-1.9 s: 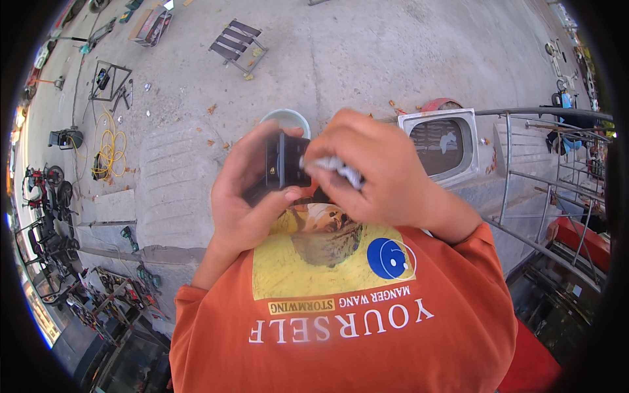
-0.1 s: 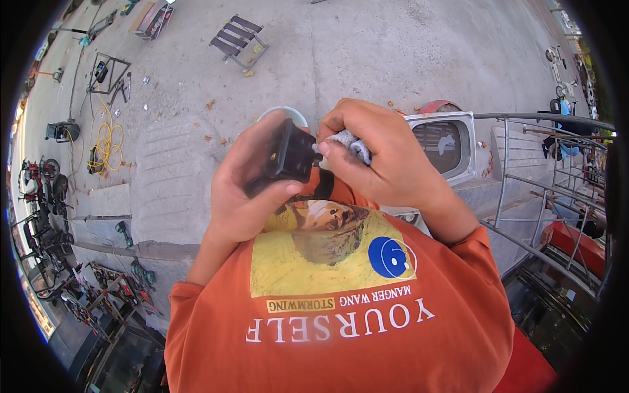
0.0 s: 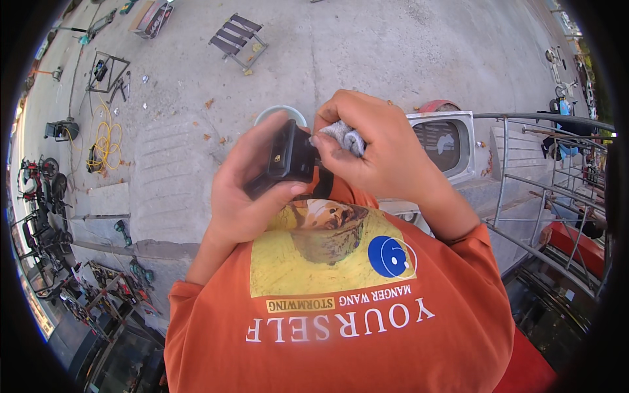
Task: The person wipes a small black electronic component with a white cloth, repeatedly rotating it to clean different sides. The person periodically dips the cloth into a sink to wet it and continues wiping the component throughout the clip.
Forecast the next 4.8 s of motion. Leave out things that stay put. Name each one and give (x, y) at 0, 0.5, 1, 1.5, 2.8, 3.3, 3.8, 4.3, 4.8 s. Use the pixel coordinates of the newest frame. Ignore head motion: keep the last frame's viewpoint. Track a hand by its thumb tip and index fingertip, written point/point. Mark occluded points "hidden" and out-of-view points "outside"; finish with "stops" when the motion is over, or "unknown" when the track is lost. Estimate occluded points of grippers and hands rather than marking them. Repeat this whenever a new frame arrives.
black plastic switch component: (292, 153) (292, 161) (288, 153) (280, 142) (287, 150) (294, 149) (290, 150) (277, 160) (294, 158)
white cloth: (344, 138) (342, 134) (340, 144) (336, 157) (331, 172) (359, 122) (350, 130) (321, 166) (351, 133)
left hand: (301, 189)/(280, 115) (298, 181)/(286, 127) (289, 170)/(284, 121) (293, 172)/(266, 107) (298, 185)/(277, 115) (286, 174)/(286, 116) (272, 171)/(289, 117) (283, 175)/(292, 122) (274, 183)/(291, 126)
right hand: (322, 145)/(326, 132) (317, 142)/(326, 132) (314, 142)/(324, 135) (308, 151)/(320, 138) (307, 160)/(308, 145) (327, 126)/(334, 116) (319, 136)/(326, 125) (300, 165)/(301, 154) (323, 140)/(325, 131)

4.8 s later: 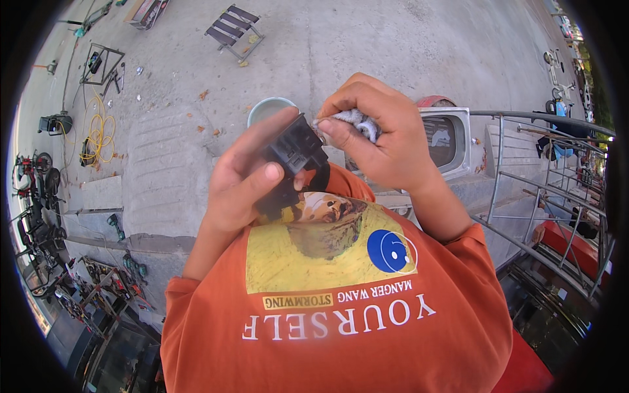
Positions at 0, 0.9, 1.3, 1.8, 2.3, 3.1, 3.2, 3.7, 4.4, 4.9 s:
black plastic switch component: (296, 146) (289, 147) (292, 144) (293, 151) (293, 154) (293, 160) (294, 160) (294, 162) (287, 161) (285, 160)
white cloth: (355, 123) (334, 170) (358, 135) (344, 155) (342, 160) (345, 165) (346, 163) (362, 156) (362, 146) (347, 153)
left hand: (276, 171)/(293, 115) (282, 171)/(288, 112) (279, 173)/(281, 111) (287, 180)/(284, 118) (284, 179)/(288, 123) (287, 189)/(290, 126) (286, 188)/(290, 125) (285, 189)/(288, 127) (267, 179)/(280, 125) (264, 182)/(279, 133)
right hand: (326, 129)/(329, 119) (310, 162)/(308, 152) (331, 138)/(335, 128) (323, 153)/(326, 141) (328, 160)/(319, 148) (327, 165)/(323, 153) (326, 163)/(323, 150) (334, 156)/(337, 148) (335, 149)/(336, 135) (318, 158)/(322, 145)

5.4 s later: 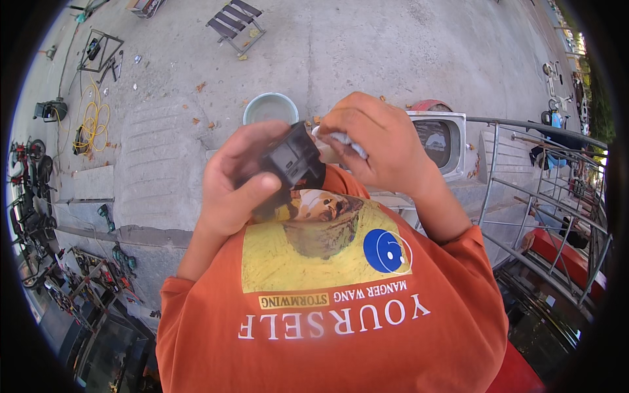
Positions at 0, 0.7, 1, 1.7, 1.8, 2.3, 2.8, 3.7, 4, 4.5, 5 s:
black plastic switch component: (292, 155) (290, 152) (291, 151) (286, 154) (283, 151) (286, 157) (293, 168) (281, 170) (282, 166) (274, 164) (282, 167)
white cloth: (346, 141) (347, 147) (363, 140) (342, 159) (327, 182) (340, 157) (374, 148) (358, 183) (351, 190) (319, 185) (332, 172)
left hand: (281, 179)/(282, 124) (283, 184)/(275, 123) (275, 180)/(279, 126) (277, 186)/(276, 128) (280, 183)/(275, 124) (284, 187)/(277, 133) (290, 188)/(278, 139) (292, 195)/(269, 151) (288, 195)/(270, 153) (275, 190)/(276, 139) (281, 190)/(285, 132)
right hand: (328, 145)/(328, 133) (323, 150)/(324, 137) (330, 146)/(337, 131) (317, 164)/(318, 152) (309, 175)/(306, 164) (316, 157)/(310, 144) (345, 150)/(345, 138) (328, 182)/(332, 169) (321, 190)/(326, 175) (298, 190)/(285, 165) (312, 183)/(304, 155)

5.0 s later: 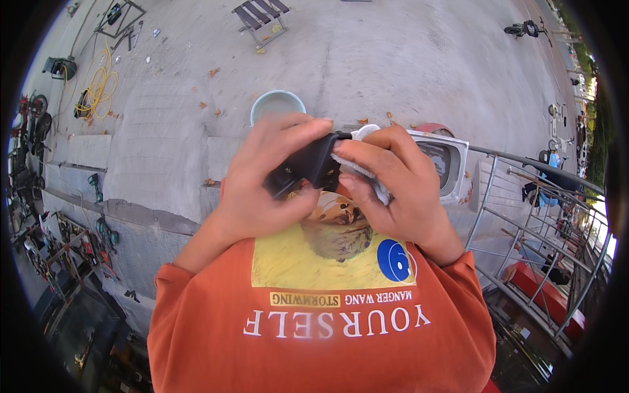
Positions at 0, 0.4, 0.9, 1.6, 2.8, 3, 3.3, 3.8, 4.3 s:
black plastic switch component: (314, 161) (318, 182) (314, 185) (303, 173) (299, 172) (298, 170) (300, 163) (291, 135) (290, 132)
white cloth: (365, 174) (369, 187) (347, 185) (381, 164) (380, 161) (379, 165) (362, 156) (317, 128) (337, 128)
left hand: (307, 184)/(328, 127) (328, 216)/(336, 138) (316, 230)/(327, 143) (253, 144)/(329, 156) (302, 166)/(321, 154) (305, 166)/(319, 153) (310, 161)/(317, 150) (311, 139)/(303, 114) (312, 141)/(298, 110)
right hand: (342, 182)/(342, 153) (341, 204)/(345, 164) (355, 188)/(337, 177) (366, 168)/(371, 153) (356, 160)/(368, 147) (351, 165)/(362, 150) (337, 159)/(335, 142) (305, 139)/(307, 127) (306, 132)/(306, 121)

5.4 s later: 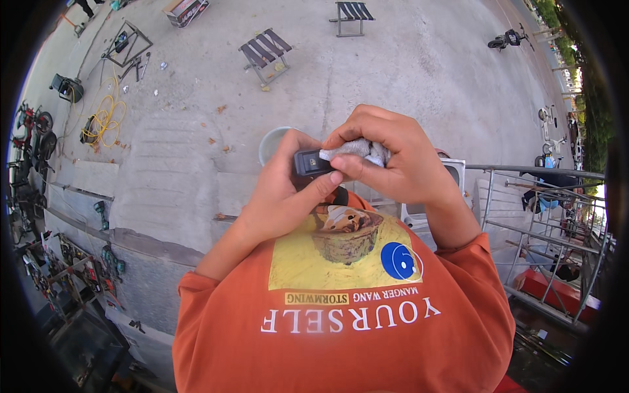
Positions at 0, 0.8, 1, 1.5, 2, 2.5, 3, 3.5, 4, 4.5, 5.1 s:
black plastic switch component: (313, 163) (308, 172) (313, 167) (321, 167) (325, 176) (310, 169) (312, 168) (304, 173) (309, 182) (311, 186) (322, 168)
white cloth: (359, 150) (349, 159) (360, 151) (370, 143) (359, 155) (377, 156) (359, 167) (340, 192) (398, 153) (390, 155) (389, 150)
left hand: (339, 175)/(320, 156) (333, 173)/(314, 149) (331, 173)/(314, 150) (343, 178)/(323, 158) (347, 190)/(334, 167) (334, 175)/(310, 144) (332, 178)/(322, 142) (339, 186)/(328, 152) (336, 198)/(335, 167) (304, 176)/(336, 167) (316, 168)/(331, 158)
right hand: (339, 158)/(337, 145) (328, 162)/(322, 155) (335, 158)/(329, 151) (342, 150)/(347, 143) (335, 161)/(335, 153) (346, 163)/(347, 153) (340, 171)/(334, 163) (325, 186)/(317, 179) (365, 159)/(369, 148) (362, 161)/(365, 151) (363, 153)/(366, 147)

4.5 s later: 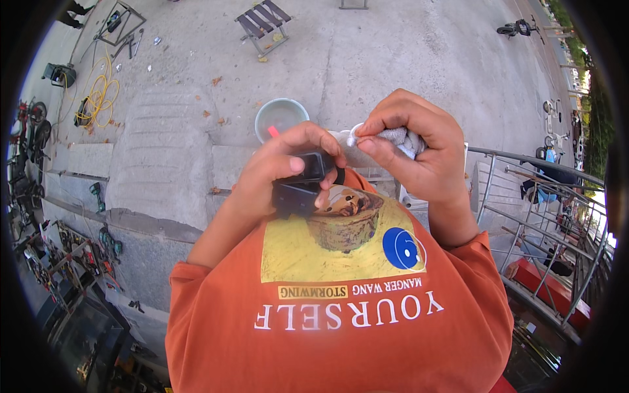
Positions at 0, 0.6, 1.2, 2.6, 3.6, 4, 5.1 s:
black plastic switch component: (306, 169) (319, 147) (318, 149) (322, 170) (316, 163) (318, 167) (301, 182)
white cloth: (396, 139) (394, 131) (370, 134) (353, 137) (385, 117) (380, 155) (366, 162)
left hand: (298, 159)/(335, 148) (312, 147)/(329, 136) (333, 163)/(323, 132) (331, 188)/(333, 143) (323, 182)/(332, 144) (327, 181)/(327, 136) (295, 179)/(328, 159)
right hand: (364, 143)/(368, 132) (365, 133)/(369, 127) (349, 140)/(348, 130) (335, 147)/(337, 131) (360, 125)/(368, 108) (353, 162)/(352, 150) (341, 174)/(337, 163)

